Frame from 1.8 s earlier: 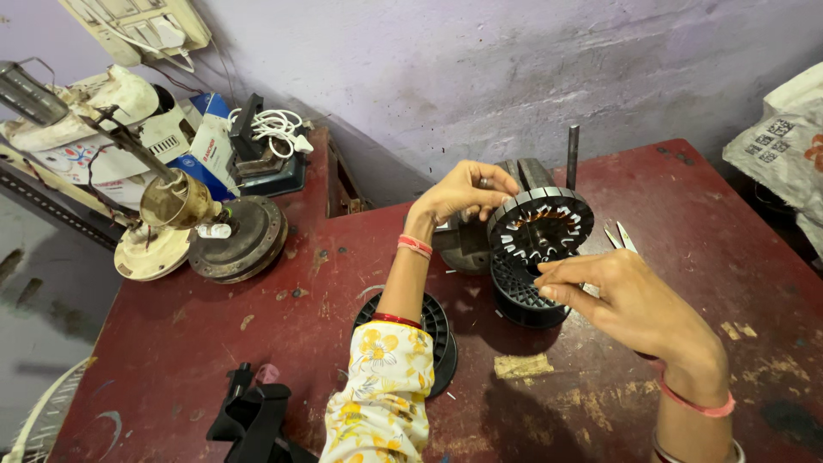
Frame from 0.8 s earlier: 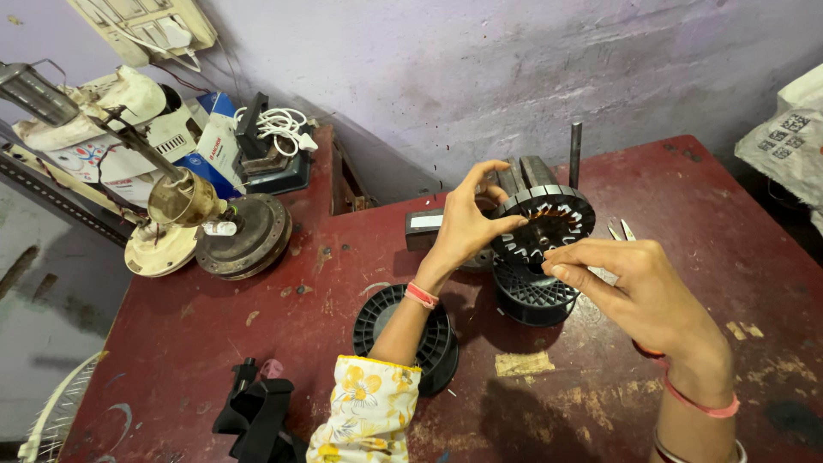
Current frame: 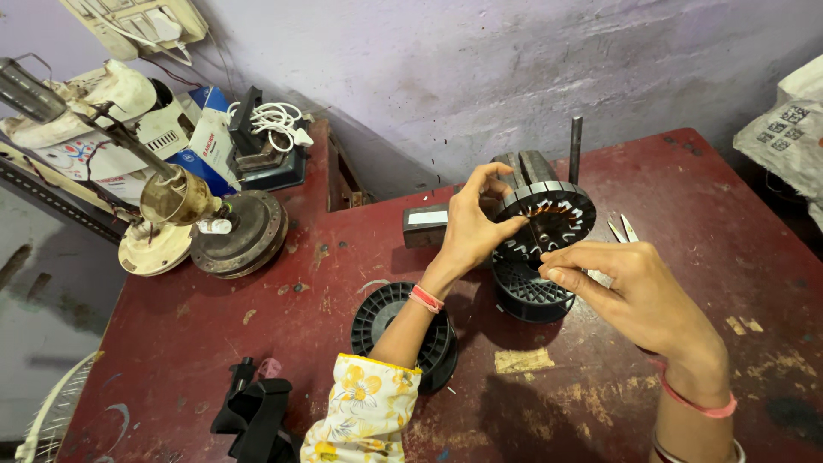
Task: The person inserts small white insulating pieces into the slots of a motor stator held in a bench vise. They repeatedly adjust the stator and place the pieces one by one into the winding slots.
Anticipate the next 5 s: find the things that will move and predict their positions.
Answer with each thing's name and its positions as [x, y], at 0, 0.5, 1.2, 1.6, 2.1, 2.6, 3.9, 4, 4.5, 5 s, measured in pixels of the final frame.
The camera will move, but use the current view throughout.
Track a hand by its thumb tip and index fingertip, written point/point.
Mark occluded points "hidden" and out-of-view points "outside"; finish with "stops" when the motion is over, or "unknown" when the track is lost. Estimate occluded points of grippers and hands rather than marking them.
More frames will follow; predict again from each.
thin copper winding wire: [538, 248] [538, 248] [531, 251] [535, 258] [539, 248] [525, 237] [514, 222] [513, 226] [514, 212] [515, 213]
left hand: [524, 221]/[508, 173] [525, 222]/[510, 176] [527, 220]/[516, 187] [528, 234]/[521, 172] [536, 235]/[531, 226] [518, 236]/[506, 242] [507, 216]/[509, 217] [505, 222]/[506, 211] [494, 205]/[488, 199] [498, 204]/[493, 201]
right hand: [554, 273]/[545, 255] [553, 278]/[545, 259] [537, 285]/[534, 267] [546, 287]/[540, 270] [558, 271]/[553, 253] [538, 242]/[529, 235] [525, 248]/[519, 239] [524, 247]/[519, 236] [537, 223]/[534, 213] [533, 221]/[534, 212]

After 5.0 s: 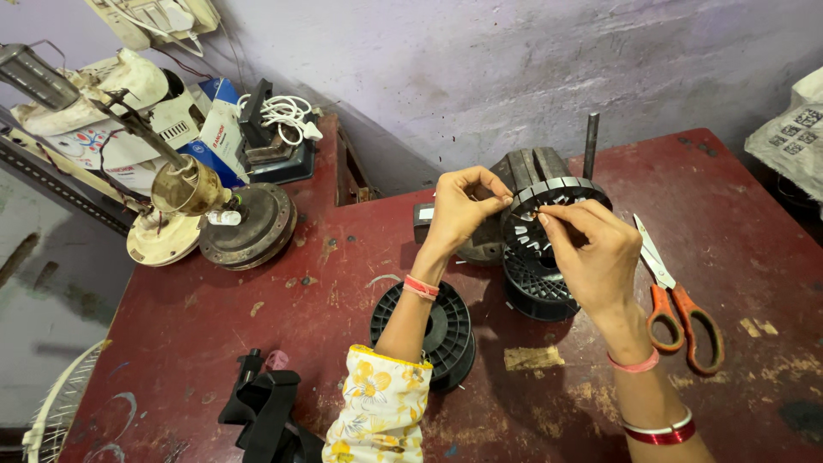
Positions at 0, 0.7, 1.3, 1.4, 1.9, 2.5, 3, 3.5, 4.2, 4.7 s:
thin copper winding wire: [527, 207] [535, 204] [537, 210] [537, 210] [550, 214] [553, 227] [552, 225] [549, 223] [544, 229] [543, 242]
left hand: [509, 199]/[505, 196] [511, 194]/[518, 187] [502, 199]/[522, 189] [503, 201]/[525, 192] [505, 200]/[523, 193] [510, 197]/[523, 196] [504, 197]/[519, 198] [508, 192]/[523, 196] [520, 192]/[528, 202] [530, 224]/[530, 203]
right hand: [545, 214]/[547, 205] [548, 207]/[553, 200] [546, 216]/[550, 207] [548, 215]/[552, 208] [562, 216]/[568, 209] [570, 232]/[571, 227] [566, 229]/[571, 221] [560, 225]/[567, 219] [553, 234]/[559, 228] [554, 253]/[556, 248]

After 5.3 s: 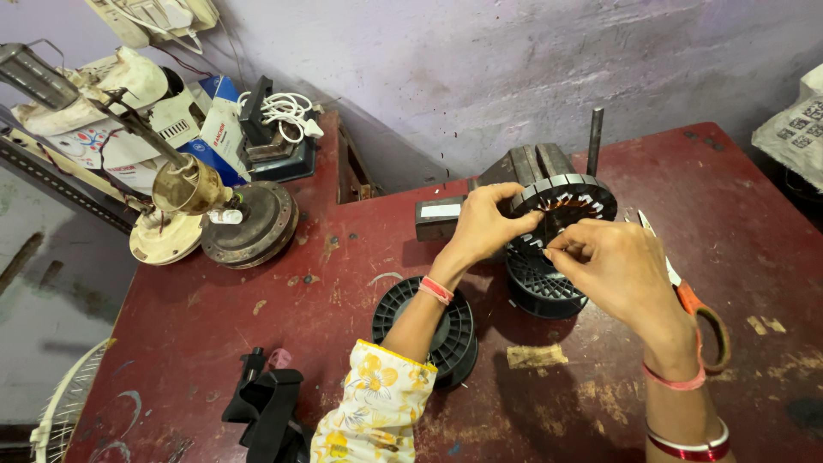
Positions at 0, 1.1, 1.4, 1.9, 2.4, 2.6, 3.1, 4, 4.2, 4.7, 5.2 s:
thin copper winding wire: [543, 243] [549, 251] [539, 242] [524, 209] [525, 206] [528, 205] [515, 197] [539, 206] [548, 210] [545, 227] [562, 252]
left hand: [536, 218]/[530, 201] [538, 254]/[534, 243] [531, 247]/[530, 245] [512, 195]/[508, 201] [509, 189]/[506, 195] [512, 189]/[509, 192] [513, 186]/[506, 193] [503, 186]/[511, 184] [510, 185]/[523, 174] [508, 196]/[529, 182] [504, 205]/[525, 203]
right hand: [551, 255]/[554, 248] [612, 201]/[602, 201] [542, 249]/[532, 230] [544, 246]/[540, 227] [542, 244]/[542, 220] [545, 247]/[546, 219] [486, 248]/[506, 247] [562, 214]/[555, 205] [568, 219]/[561, 211] [563, 241]/[554, 232] [584, 269]/[579, 259]

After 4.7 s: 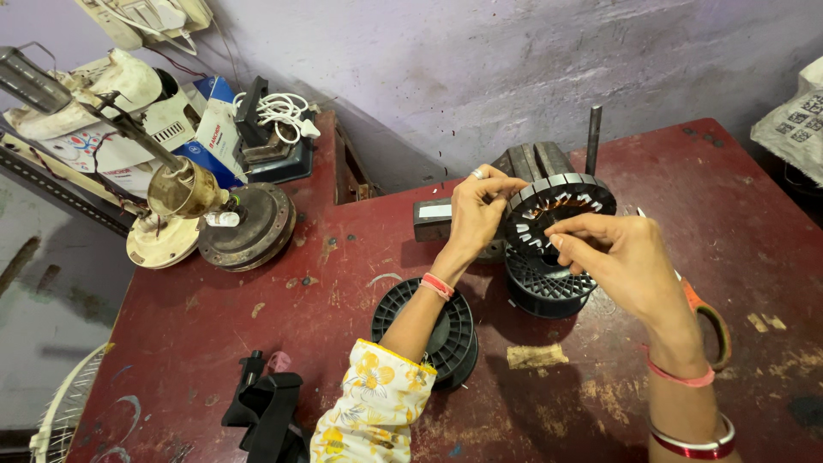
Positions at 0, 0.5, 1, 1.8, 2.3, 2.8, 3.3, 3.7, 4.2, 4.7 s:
thin copper winding wire: [543, 225] [560, 250] [556, 269] [548, 248] [552, 244] [548, 241] [545, 243] [546, 249] [545, 251] [569, 240]
left hand: [505, 194]/[526, 179] [501, 203]/[523, 200] [515, 180]/[520, 209] [534, 216]/[530, 210] [536, 211]/[532, 200] [536, 209]/[523, 192] [526, 208]/[528, 192] [533, 205]/[523, 206] [532, 215]/[526, 183] [557, 225]/[558, 206]
right hand: [560, 239]/[552, 230] [581, 267]/[576, 257] [568, 297]/[564, 282] [573, 300]/[563, 290] [572, 298]/[562, 286] [563, 299]/[552, 288] [566, 296]/[554, 283] [566, 300]/[553, 286] [566, 299]/[555, 289] [601, 281]/[593, 265]

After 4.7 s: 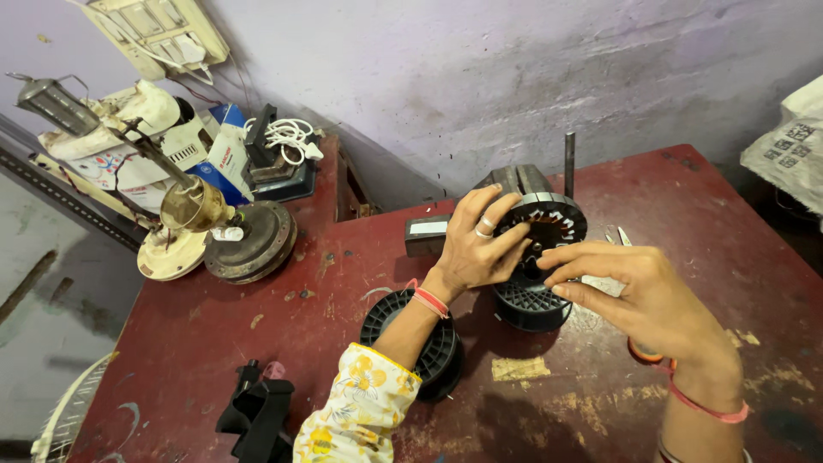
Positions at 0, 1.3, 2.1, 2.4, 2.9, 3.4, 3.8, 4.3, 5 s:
thin copper winding wire: [535, 255] [500, 229] [503, 224] [487, 232] [513, 216] [501, 242] [499, 242] [508, 244] [520, 256]
left hand: [527, 241]/[526, 224] [482, 214]/[474, 219] [488, 204]/[480, 207] [486, 203]/[479, 207] [493, 202]/[488, 203] [482, 211]/[492, 204] [482, 206]/[494, 199] [485, 213]/[506, 197] [486, 210]/[504, 204]
right hand: [562, 291]/[555, 277] [522, 264]/[520, 237] [509, 244]/[507, 228] [470, 268]/[481, 254] [576, 217]/[543, 219] [534, 261]/[516, 268] [526, 267]/[509, 271] [524, 272]/[514, 269] [541, 277]/[532, 270]

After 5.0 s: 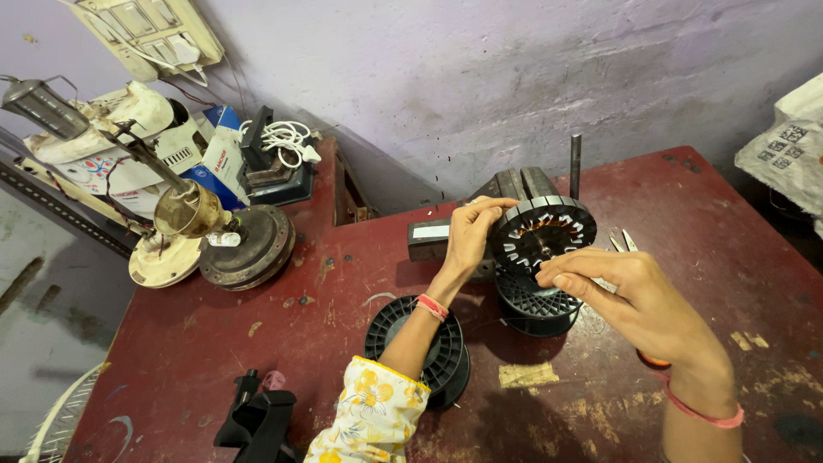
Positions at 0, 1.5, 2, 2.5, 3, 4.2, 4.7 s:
thin copper winding wire: [536, 260] [560, 272] [564, 252] [510, 229] [511, 228] [532, 232] [528, 250]
left hand: [494, 213]/[513, 207] [529, 238]/[521, 194] [552, 259]/[542, 257] [500, 211]/[498, 216] [498, 204]/[496, 207] [499, 211]/[506, 204] [499, 212]/[511, 204]
right hand: [560, 282]/[548, 274] [568, 299]/[561, 297] [622, 230]/[597, 231] [545, 246]/[524, 241] [535, 250]/[526, 240] [557, 233]/[544, 240] [542, 255]/[540, 260]

